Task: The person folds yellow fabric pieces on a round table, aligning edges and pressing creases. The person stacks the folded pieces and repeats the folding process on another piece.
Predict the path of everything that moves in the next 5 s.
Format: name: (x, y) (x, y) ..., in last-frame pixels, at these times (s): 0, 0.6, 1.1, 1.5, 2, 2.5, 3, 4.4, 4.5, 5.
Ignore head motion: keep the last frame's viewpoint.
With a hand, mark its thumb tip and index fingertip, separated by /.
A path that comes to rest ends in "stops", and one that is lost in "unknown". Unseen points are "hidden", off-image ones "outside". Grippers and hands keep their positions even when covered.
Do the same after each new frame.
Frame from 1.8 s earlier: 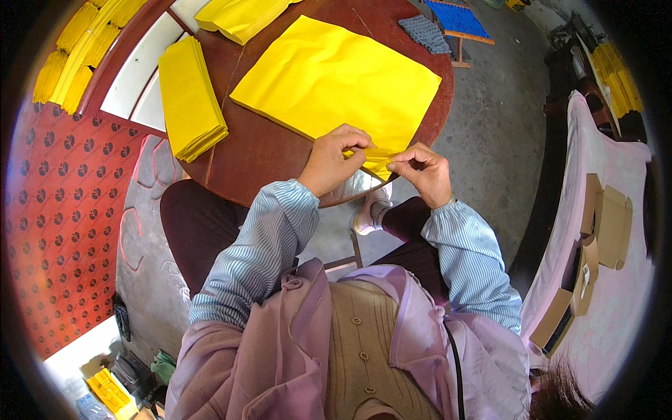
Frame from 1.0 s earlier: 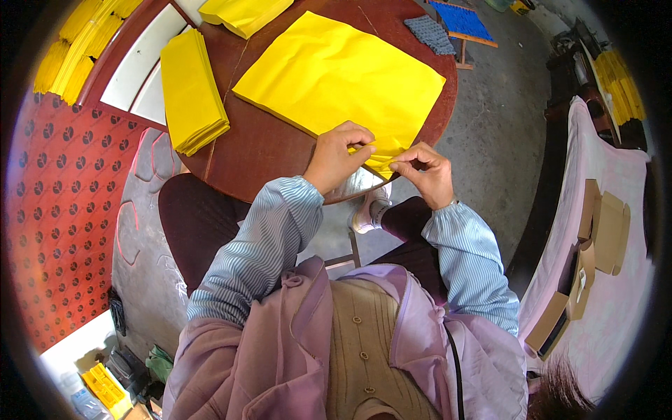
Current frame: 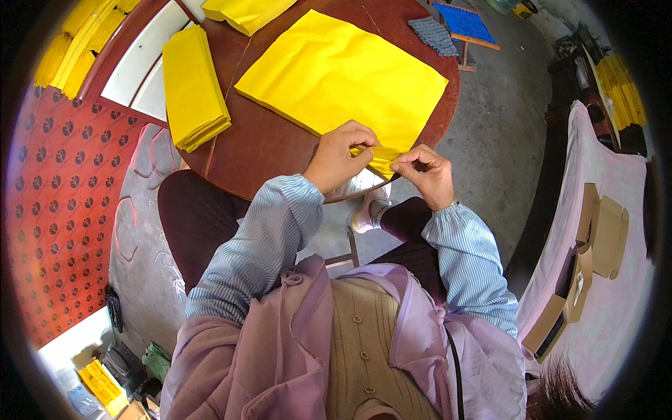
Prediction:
left hand: (371, 156)/(373, 146) (373, 157)/(374, 148) (373, 152)/(372, 144) (373, 157)/(374, 147) (374, 152)/(372, 145) (374, 153)/(373, 145) (373, 155)/(375, 146) (375, 167)/(381, 158) stops
right hand: (394, 166)/(396, 162) (394, 167)/(400, 162) (394, 169)/(395, 162) (393, 168)/(398, 162) (394, 169)/(395, 164) (393, 171)/(393, 165) (393, 171)/(393, 166) (437, 126)/(433, 121) (453, 93)/(451, 84) (442, 53)/(446, 50)

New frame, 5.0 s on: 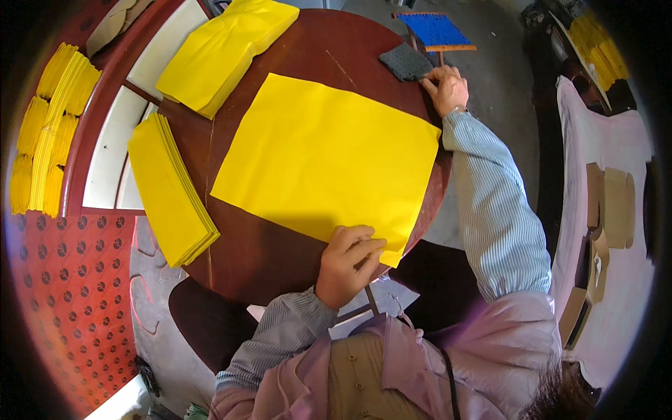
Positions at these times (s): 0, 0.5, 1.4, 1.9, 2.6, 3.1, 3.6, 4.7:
left hand: (375, 252)/(378, 242) (372, 236)/(368, 228) (368, 241)/(372, 229) (372, 229)/(366, 222) (369, 239)/(372, 228) (371, 229)/(366, 220) (368, 234)/(368, 221) (368, 241)/(374, 227)
right hand: (422, 82)/(427, 77) (415, 239)/(415, 231) (395, 247)/(398, 239) stops

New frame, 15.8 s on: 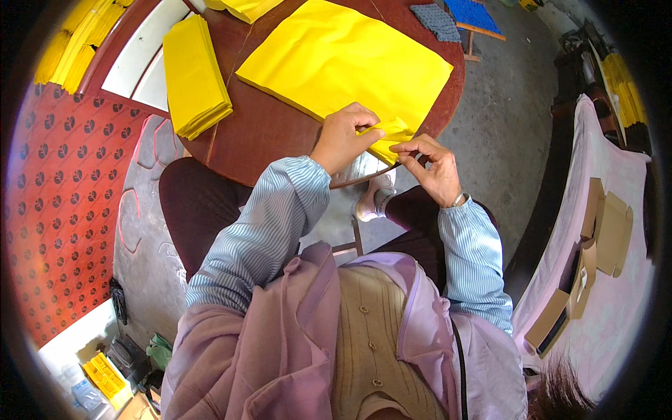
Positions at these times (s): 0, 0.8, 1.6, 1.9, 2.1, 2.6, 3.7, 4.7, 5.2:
right hand: (400, 158)/(397, 148) (399, 160)/(400, 152) (401, 142)/(406, 139) (404, 146)/(404, 138) (405, 162)/(401, 152) (400, 162)/(400, 152) (402, 134)/(405, 130) (403, 144)/(401, 127) (399, 147)/(395, 120)

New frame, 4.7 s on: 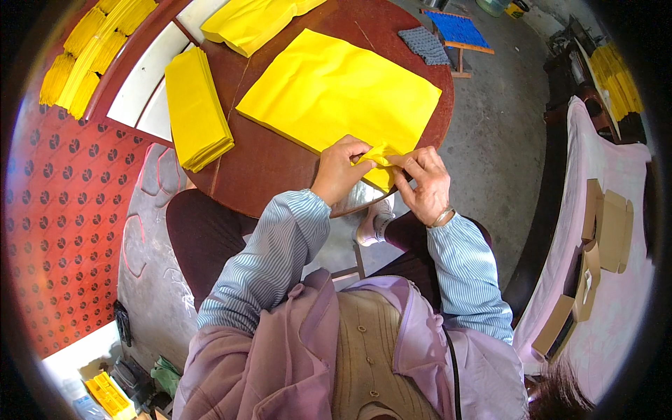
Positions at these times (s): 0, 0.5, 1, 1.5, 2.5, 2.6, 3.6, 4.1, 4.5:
right hand: (397, 172)/(393, 156) (393, 175)/(388, 149) (396, 175)/(392, 154) (396, 173)/(390, 150) (395, 172)/(388, 149) (394, 172)/(388, 149) (388, 153)/(385, 140) (386, 151)/(386, 145) (386, 152)/(386, 147)

